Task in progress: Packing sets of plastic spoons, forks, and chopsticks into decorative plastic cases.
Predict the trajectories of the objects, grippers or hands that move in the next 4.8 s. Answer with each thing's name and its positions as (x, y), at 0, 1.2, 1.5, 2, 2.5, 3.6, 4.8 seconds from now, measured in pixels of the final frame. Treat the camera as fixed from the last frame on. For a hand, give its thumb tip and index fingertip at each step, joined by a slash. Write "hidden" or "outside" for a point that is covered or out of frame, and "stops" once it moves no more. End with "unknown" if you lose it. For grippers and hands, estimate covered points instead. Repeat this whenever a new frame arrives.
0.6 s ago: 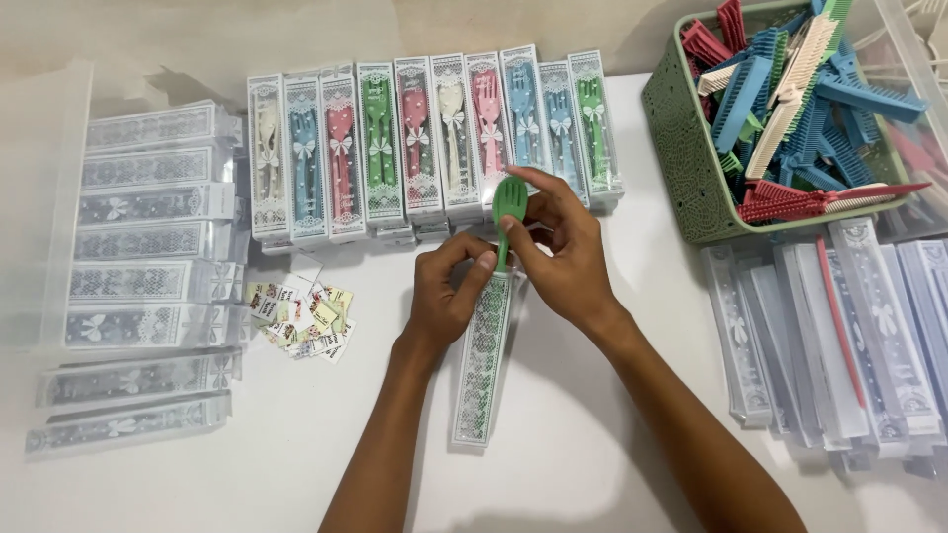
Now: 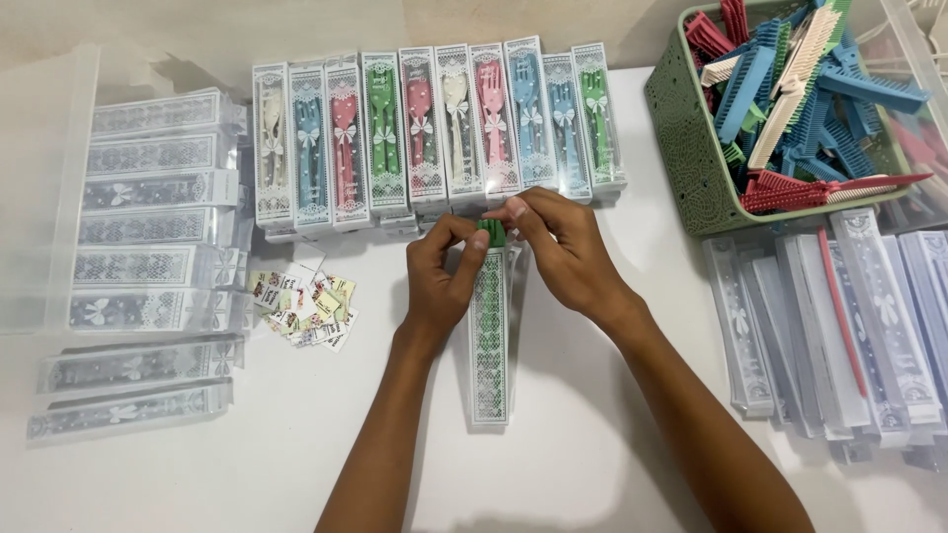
clear lace-patterned plastic case: (490, 332) (487, 350) (486, 343) (492, 329) (488, 332) (499, 314) (528, 264)
green plastic spoon and fork set: (490, 308) (488, 344) (486, 340) (492, 329) (488, 332) (498, 315) (521, 264)
left hand: (483, 234)/(483, 246) (498, 244)/(484, 255) (493, 240)/(480, 246) (479, 229)/(468, 237) (470, 230)/(465, 235) (486, 227)/(476, 223) (521, 267)/(524, 239)
right hand: (516, 204)/(492, 214) (499, 228)/(514, 256) (484, 258)/(490, 264) (532, 245)/(518, 239) (482, 273)/(477, 248) (499, 257)/(499, 223) (548, 232)/(572, 185)

